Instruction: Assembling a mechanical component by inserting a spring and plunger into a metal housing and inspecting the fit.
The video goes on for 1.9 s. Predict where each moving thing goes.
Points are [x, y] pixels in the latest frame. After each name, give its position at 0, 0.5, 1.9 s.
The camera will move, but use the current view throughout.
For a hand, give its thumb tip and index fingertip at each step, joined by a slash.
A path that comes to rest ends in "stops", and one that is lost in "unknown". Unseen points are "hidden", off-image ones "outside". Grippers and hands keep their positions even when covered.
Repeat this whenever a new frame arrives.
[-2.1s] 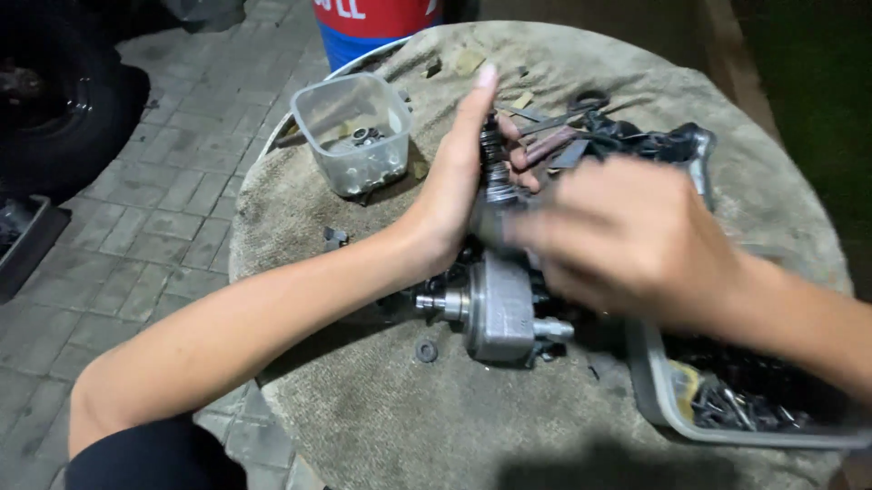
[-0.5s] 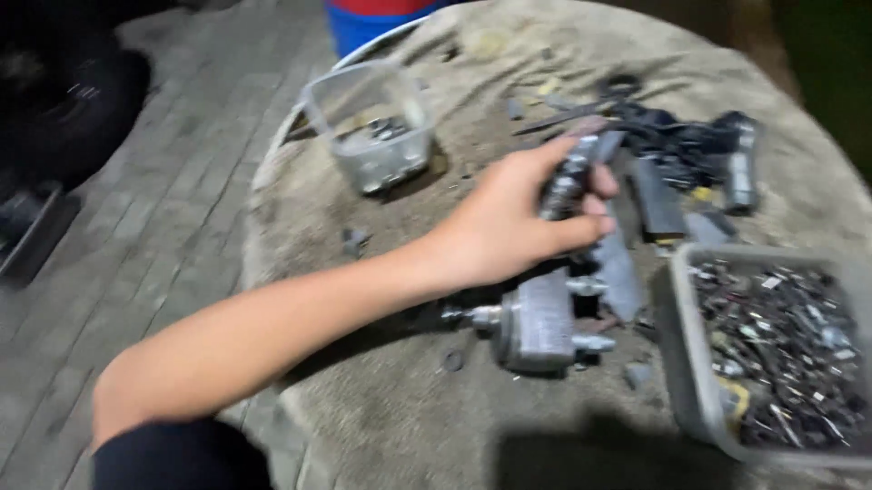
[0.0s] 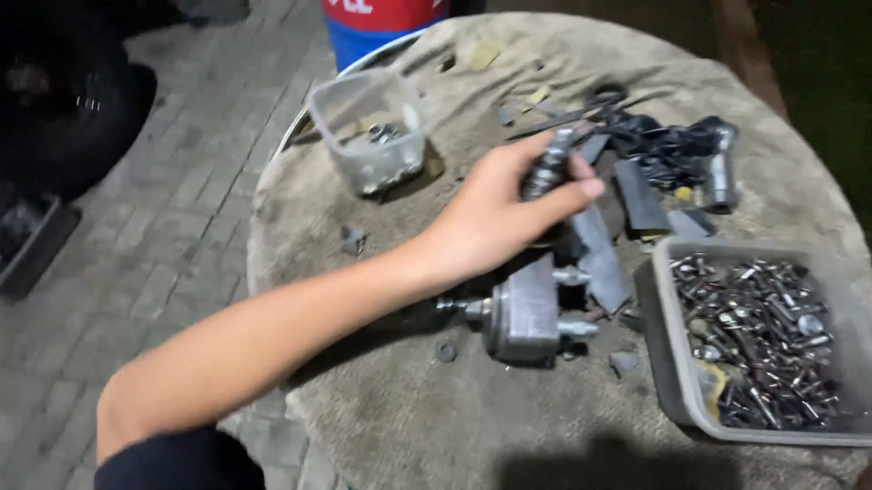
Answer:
ribbed metal plunger shaft assembly: [548, 170] [563, 210] [502, 171]
left hand: [597, 194]/[591, 195] [589, 149]/[603, 185] [487, 76]/[523, 132]

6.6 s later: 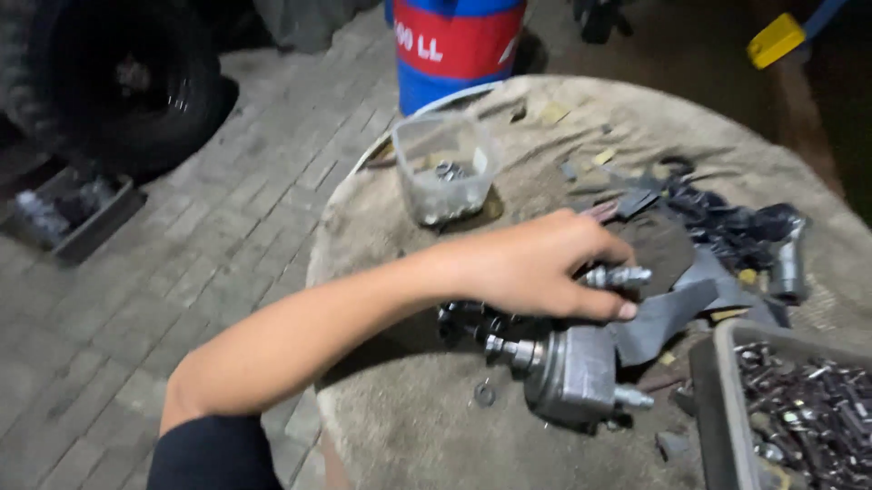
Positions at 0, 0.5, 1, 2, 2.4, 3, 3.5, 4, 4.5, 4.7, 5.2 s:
ribbed metal plunger shaft assembly: [599, 278] [600, 280] [602, 269] [571, 212] [590, 216] [599, 271] [600, 278] [606, 280] [607, 280] [606, 281] [614, 287]
grey piece of sandpaper: [665, 320] [665, 320] [644, 326] [641, 255] [608, 328] [614, 333] [611, 318] [612, 321] stops
left hand: [629, 311]/[614, 296] [620, 317]/[613, 311] [645, 298]/[633, 281] [573, 161]/[614, 184] [612, 209]/[609, 218] [604, 296]/[591, 260] [609, 304]/[612, 266] [609, 310]/[609, 277] [612, 308]/[603, 275] [607, 303]/[608, 275] [605, 297]/[614, 281]

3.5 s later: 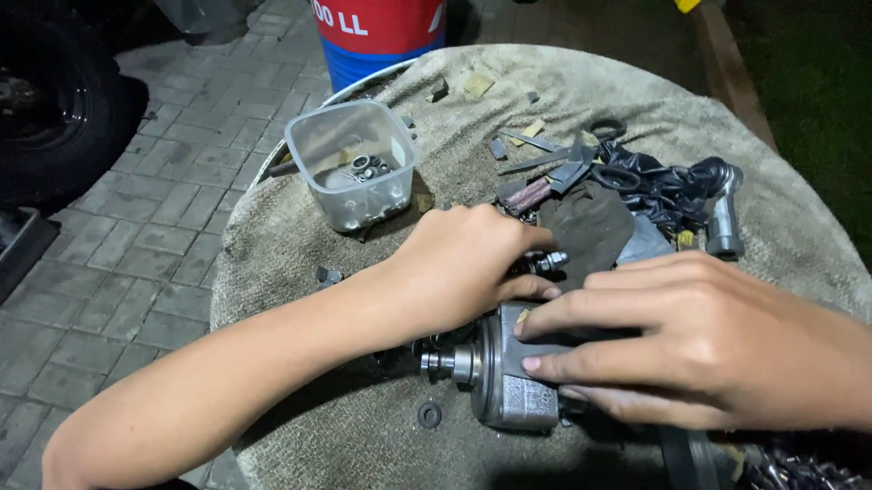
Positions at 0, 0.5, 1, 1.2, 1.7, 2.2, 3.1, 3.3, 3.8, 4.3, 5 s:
ribbed metal plunger shaft assembly: [540, 263] [547, 264] [547, 263] [546, 265] [556, 270] [554, 273] [551, 278] [552, 278] [560, 285] [569, 292] hidden
grey piece of sandpaper: [531, 343] [533, 345] [538, 337] [539, 334] [540, 345] [538, 369] [533, 417] [543, 391] [518, 340] [511, 341] [496, 364]
left hand: [551, 290]/[551, 247] [552, 296]/[550, 259] [555, 294]/[543, 257] [550, 290]/[548, 258] [546, 283]/[556, 262] [581, 300]/[610, 282] [561, 306]/[570, 253] [554, 301]/[564, 253] [535, 295]/[542, 287] [567, 299]/[565, 279] [547, 298]/[554, 286]
right hand: [590, 397]/[532, 367] [598, 395]/[538, 364] [597, 393]/[537, 364] [600, 393]/[543, 363] [578, 393]/[528, 345] [528, 354]/[495, 318] [577, 435]/[539, 398] [579, 423]/[544, 391] [565, 367]/[526, 341] [577, 408]/[532, 364] [567, 376]/[533, 351]

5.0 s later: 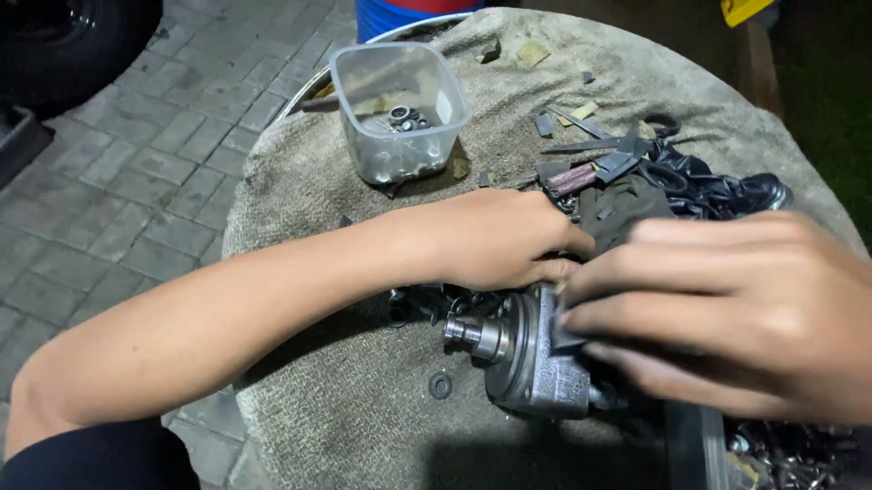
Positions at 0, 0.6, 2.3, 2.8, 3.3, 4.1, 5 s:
grey piece of sandpaper: [568, 327] hidden hidden hidden hidden [579, 303] [599, 335]
left hand: [572, 281]/[579, 271] [552, 269]/[583, 274] [557, 259]/[536, 268] [586, 278]/[577, 272] [587, 281]/[578, 276] [598, 272]/[584, 273] [595, 290]/[565, 275]
right hand: [609, 357]/[569, 327] [531, 387]/[587, 384] [545, 327]/[592, 309] unknown

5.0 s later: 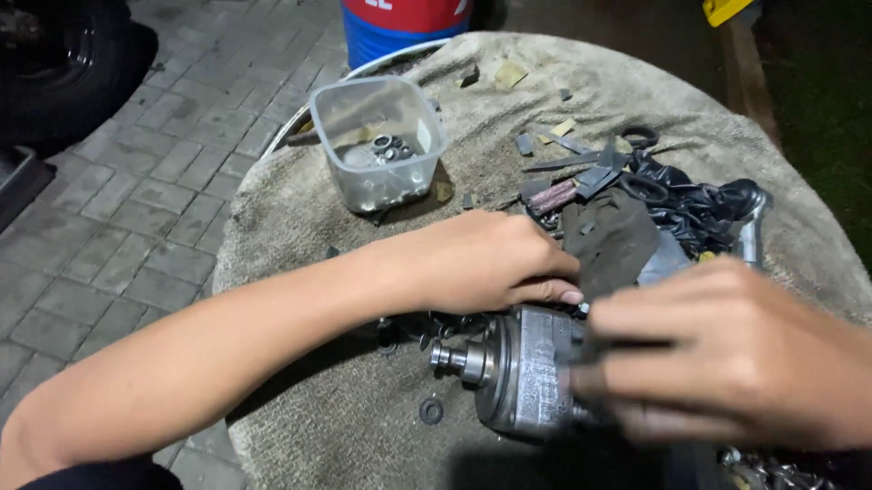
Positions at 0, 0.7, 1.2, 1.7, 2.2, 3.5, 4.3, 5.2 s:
grey piece of sandpaper: [579, 354] [577, 348] [576, 350] [577, 351] [572, 343] [564, 380] [572, 411] [573, 362]
left hand: [579, 306]/[551, 290] [583, 304]/[560, 283] [586, 296]/[556, 284] [584, 294]/[557, 285] [586, 287]/[544, 285] [587, 298]/[586, 251] [578, 318]/[557, 294] [579, 311]/[563, 283]
right hand: [593, 392]/[570, 363] [590, 395]/[573, 369] [580, 392]/[576, 371] [588, 387]/[571, 371] [583, 392]/[594, 368] [601, 423]/[555, 402] [592, 466]/[567, 439] [599, 426]/[559, 390]

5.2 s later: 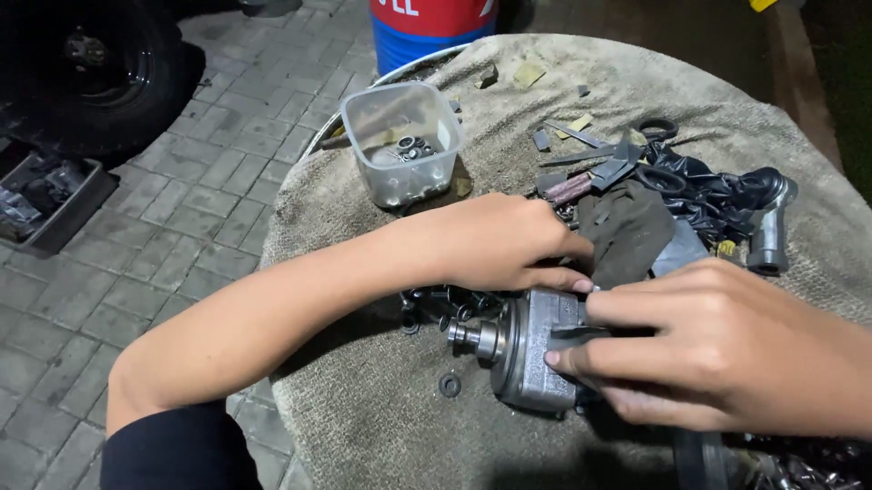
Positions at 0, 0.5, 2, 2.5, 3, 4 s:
grey piece of sandpaper: [576, 335] [572, 317] hidden hidden hidden [613, 377]
right hand: [599, 390]/[564, 361] [595, 374]/[560, 336] unknown

